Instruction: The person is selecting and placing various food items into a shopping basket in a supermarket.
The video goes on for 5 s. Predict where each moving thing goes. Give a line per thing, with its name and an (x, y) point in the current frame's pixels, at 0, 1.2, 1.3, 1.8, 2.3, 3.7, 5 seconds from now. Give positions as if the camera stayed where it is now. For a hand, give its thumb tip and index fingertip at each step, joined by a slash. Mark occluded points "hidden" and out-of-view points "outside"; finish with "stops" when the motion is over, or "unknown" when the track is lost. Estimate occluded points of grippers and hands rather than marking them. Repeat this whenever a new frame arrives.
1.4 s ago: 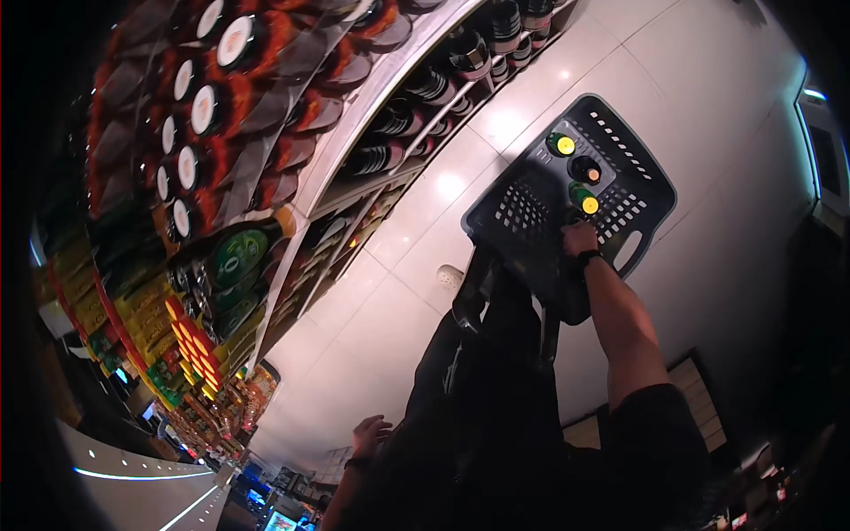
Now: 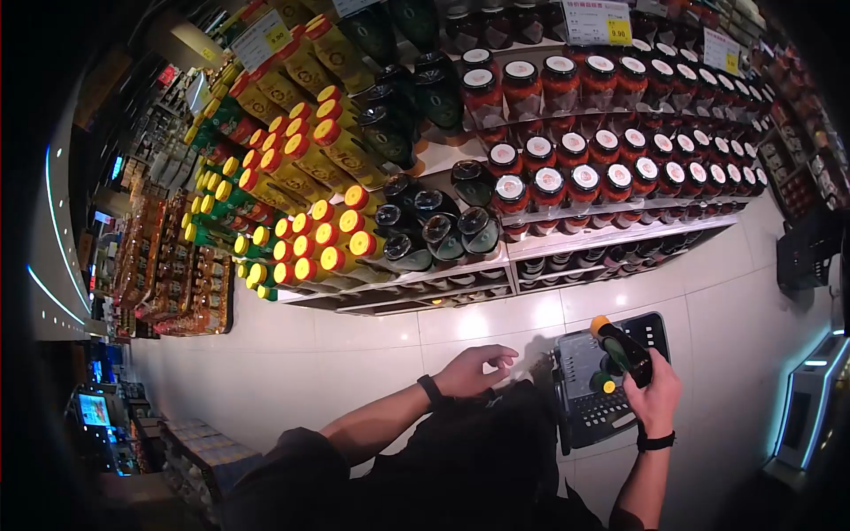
dark squeeze bottle with green label and orange cap: (624, 350) (425, 315) (427, 316) (415, 268) (441, 136) (444, 117) (445, 114)
green bottle with yellow label and yellow cap: (604, 384) (604, 384) (604, 384) (604, 384) hidden hidden (602, 348)
left hand: (507, 372)/(517, 355) (364, 377)/(360, 329) (367, 368)/(357, 320) (364, 315)/(350, 272) (367, 278)/(362, 241) (374, 382)/(379, 377) (369, 405)/(375, 401)
right hand: (631, 373)/(652, 349) (384, 285)/(390, 284) (390, 289)/(396, 278) (376, 300)/(368, 223) (392, 120)/(406, 78) (414, 113)/(411, 86) (541, 438)/(550, 432)

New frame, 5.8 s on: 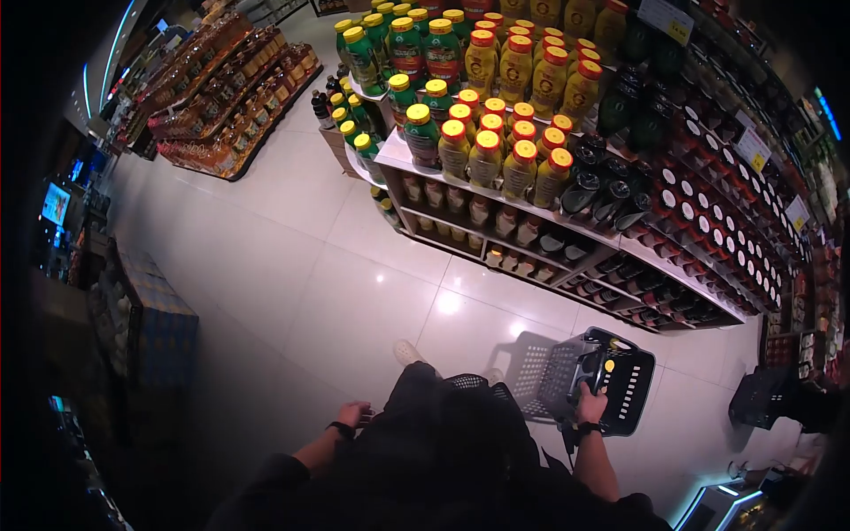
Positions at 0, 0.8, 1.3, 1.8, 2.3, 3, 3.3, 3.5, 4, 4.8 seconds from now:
dark plastic wheeled shopping basket: (600, 381) (509, 352) (473, 327) (440, 313) (430, 309) (441, 327) stops
green bottle with red label and yellow cap: hidden hidden (499, 320) (467, 302) (458, 296) (484, 312) stops
green bottle with yellow label and yellow cap: (606, 365) (524, 358) (470, 350) (438, 331) (431, 327) (446, 345) stops
dark soy sauce bottle with tan cap: hidden hidden (481, 336) (453, 322) (450, 322) (467, 341) stops
left hand: (368, 405)/(370, 403) (280, 327)/(284, 329) (266, 297)/(271, 298) (288, 218)/(294, 221) (292, 203)/(295, 207) (287, 211)/(289, 213) (286, 217)/(285, 220) (283, 218)/(281, 221) (276, 217)/(273, 219) (275, 226)/(271, 229)
right hand: (584, 384)/(585, 388) (481, 342)/(481, 348) (416, 308)/(417, 313) (366, 286)/(366, 294) (344, 272)/(352, 284) (419, 300)/(415, 308) (434, 331)/(430, 335) (438, 340)/(439, 347) (442, 340)/(452, 356) (473, 315)/(482, 326)

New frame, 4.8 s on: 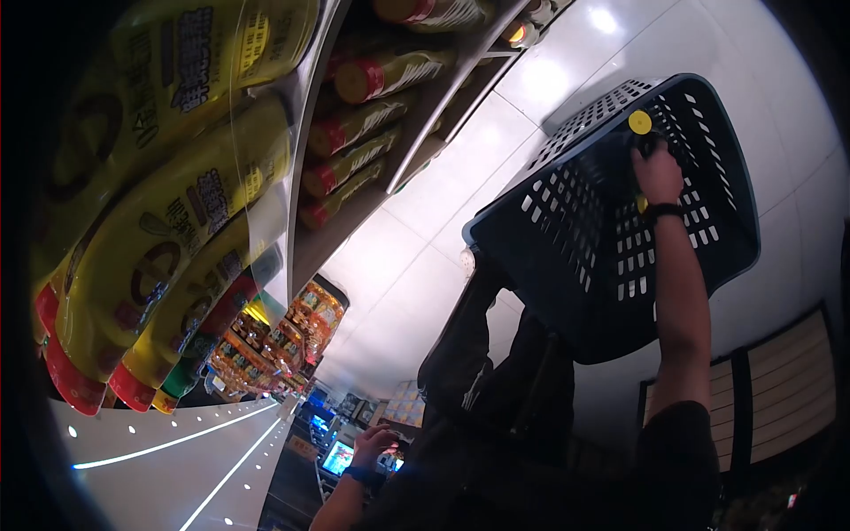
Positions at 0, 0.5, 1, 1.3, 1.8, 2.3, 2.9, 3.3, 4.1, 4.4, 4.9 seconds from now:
green bottle with red label and yellow cap: (637, 129) (633, 137) (594, 366) outside (328, 494) (307, 484) (272, 479) (269, 472) (211, 399) (216, 363) (220, 356)
left hand: (385, 433)/(389, 426) (382, 425)/(386, 420) (382, 404)/(385, 391) (354, 471)/(346, 460) (337, 501)/(320, 485) (314, 507)/(297, 490) (292, 489)/(252, 471) (282, 483)/(246, 472) (342, 382)/(341, 366) (406, 388)/(413, 379) (384, 387)/(389, 376)
right hand: (635, 150)/(658, 144) (625, 148)/(646, 144) (594, 404)/(645, 375) outside (286, 525)/(299, 524) (249, 499)/(268, 496) outside/(233, 518) outside/(229, 515) (195, 446)/(174, 434) (196, 415)/(172, 401) (201, 413)/(181, 402)

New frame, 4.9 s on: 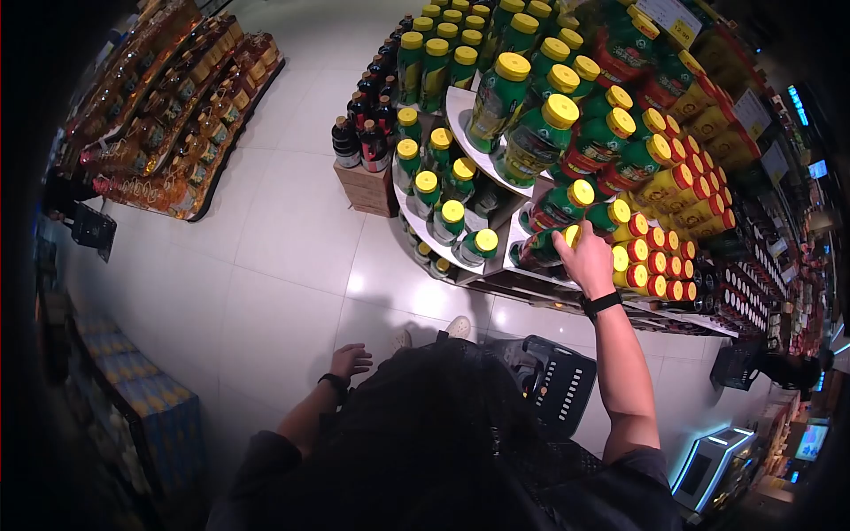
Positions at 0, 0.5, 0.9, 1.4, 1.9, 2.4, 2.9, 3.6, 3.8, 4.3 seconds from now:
dark plastic wheeled shopping basket: (552, 385) (552, 385) (539, 387) (539, 390) (508, 386) (465, 370) (434, 351) (403, 329) (392, 325) (381, 321)
green bottle with yellow label and yellow cap: (524, 396) (524, 396) (515, 397) (502, 399) (488, 401) (435, 381) (409, 354) (368, 307) (352, 288) (373, 297)
dark soy sauce bottle with tan cap: hidden hidden hidden hidden hidden (467, 375) (436, 351) (407, 329) (394, 317) (402, 318)
left hand: (360, 351)/(364, 347) (344, 363)/(347, 360) (338, 367)/(342, 365) (323, 413)/(326, 408) (281, 393)/(287, 390) (235, 338)/(241, 337) (216, 274)/(223, 275) (251, 165)/(257, 169) (265, 153)/(271, 156) (280, 158)/(284, 162)
right hand: (557, 236)/(582, 234) (573, 333)/(590, 334) (511, 407)/(512, 410) (517, 408)/(515, 412) (483, 405)/(482, 416) (412, 377)/(414, 384) (369, 317)/(367, 328) (337, 274)/(338, 285) (320, 253)/(318, 267) (333, 253)/(329, 261)

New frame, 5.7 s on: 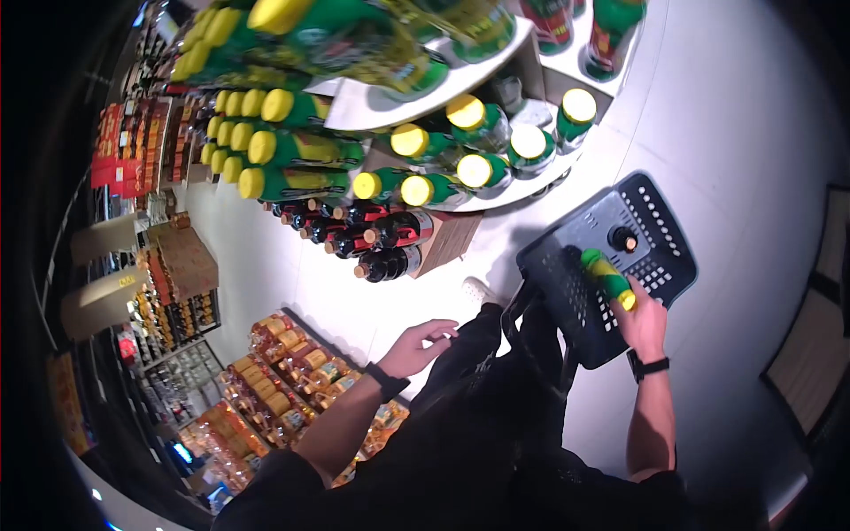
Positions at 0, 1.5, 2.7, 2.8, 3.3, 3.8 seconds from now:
green bottle with yellow label and yellow cap: (607, 277) (293, 381) (285, 332) (291, 329) (235, 200) (257, 111)
left hand: (448, 343)/(458, 324) (259, 395)/(297, 387) (267, 382)/(236, 314) (265, 381)/(256, 314) (305, 336)/(305, 308) (391, 373)/(394, 361)
right hand: (618, 304)/(633, 279) (232, 353)/(257, 363) (247, 404)/(232, 338) (242, 390)/(230, 333) (155, 239)/(159, 185) (171, 132)/(193, 85)

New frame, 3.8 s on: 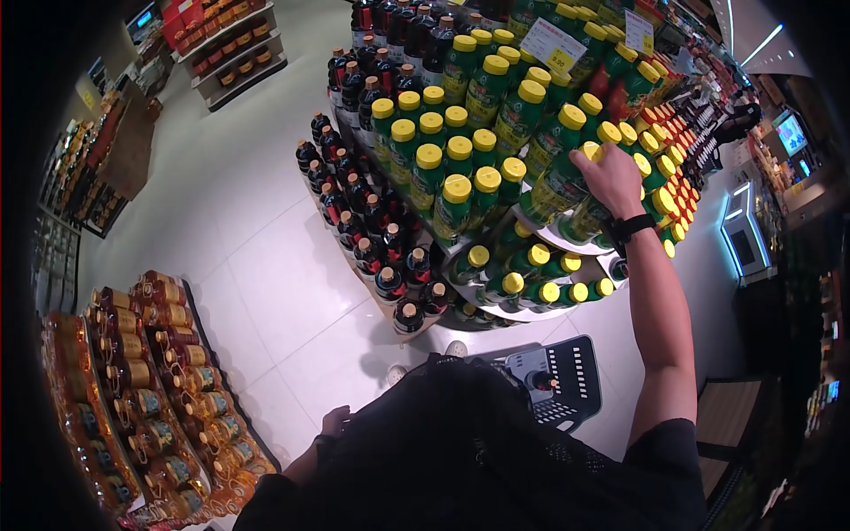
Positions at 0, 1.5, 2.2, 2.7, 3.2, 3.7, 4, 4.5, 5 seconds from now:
dark plastic wheeled shopping basket: (547, 382) (547, 382) (537, 388) (527, 400) (489, 409) (440, 418) (427, 414) (384, 397) (344, 372)
dark soy sauce bottle with tan cap: (542, 381) (542, 381) (541, 381) (533, 388) (507, 398) (459, 408) (446, 408) (408, 397) (373, 379)
left hand: (350, 414)/(350, 404) (346, 390)/(348, 385) (349, 434)/(350, 427) (327, 478)/(328, 471) (259, 442)/(263, 436) (223, 395)/(228, 390) (197, 351)/(203, 350) (184, 293)/(191, 294) (180, 223)/(186, 225)
right hand: (576, 156)/(602, 165) (551, 362)/(568, 357) (520, 433)/(522, 440) (508, 447)/(510, 455) (451, 467)/(452, 471) (357, 460)/(362, 467) (336, 437)/(344, 442) (285, 390)/(291, 394) (253, 346)/(257, 352)

